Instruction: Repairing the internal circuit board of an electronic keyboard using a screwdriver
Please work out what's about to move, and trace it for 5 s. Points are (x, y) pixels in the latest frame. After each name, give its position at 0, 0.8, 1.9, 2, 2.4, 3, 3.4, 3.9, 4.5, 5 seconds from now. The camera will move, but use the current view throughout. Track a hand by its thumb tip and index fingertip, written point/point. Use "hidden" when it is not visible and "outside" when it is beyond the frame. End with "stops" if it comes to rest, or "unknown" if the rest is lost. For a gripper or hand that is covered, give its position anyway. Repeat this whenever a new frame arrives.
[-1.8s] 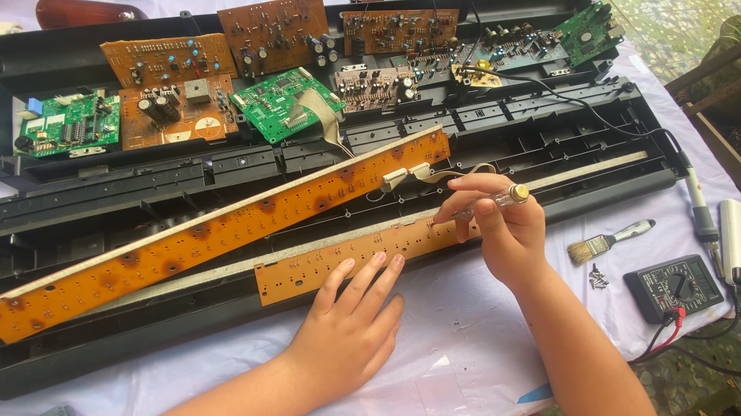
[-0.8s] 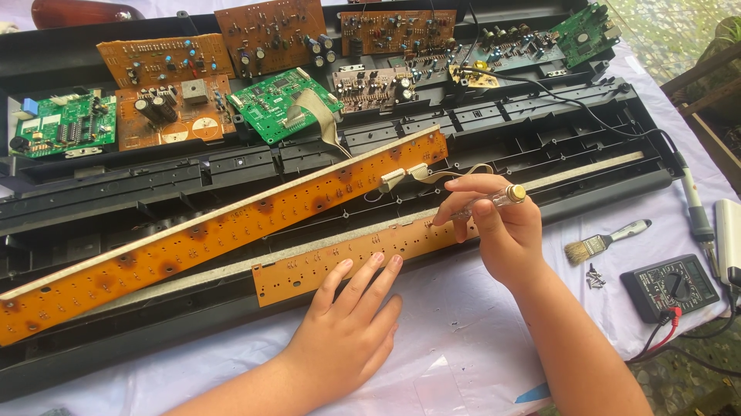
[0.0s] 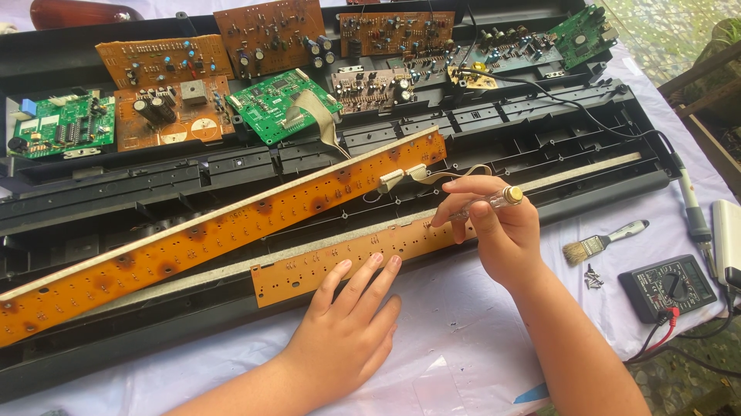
clear-handled screwdriver with gold cap: (480, 207) (478, 209) (476, 212) (476, 212) (475, 212) (478, 210) (484, 206) (488, 202) (495, 197) (513, 190)
right hand: (479, 204)/(448, 190) (474, 207)/(445, 192) (473, 211)/(443, 196) (474, 213)/(443, 195) (473, 211)/(441, 196) (475, 209)/(443, 194) (486, 205)/(450, 189) (485, 198)/(454, 186) (493, 190)/(465, 183) (508, 179)/(481, 177)

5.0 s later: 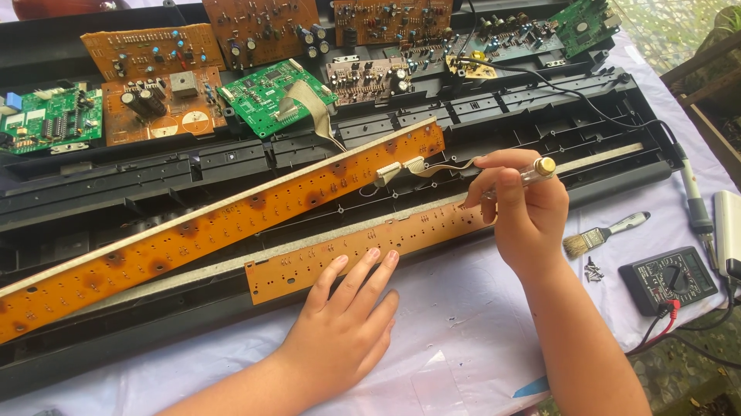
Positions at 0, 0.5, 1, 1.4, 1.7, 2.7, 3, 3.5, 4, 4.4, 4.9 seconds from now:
right hand: (508, 171)/(480, 169) (495, 178)/(467, 181) (504, 172)/(474, 175) (502, 175)/(472, 181) (501, 174)/(476, 184) (493, 166)/(481, 189) (492, 166)/(482, 191) (491, 166)/(481, 190) (493, 171)/(475, 188) (491, 174)/(474, 193) (495, 170)/(478, 188)

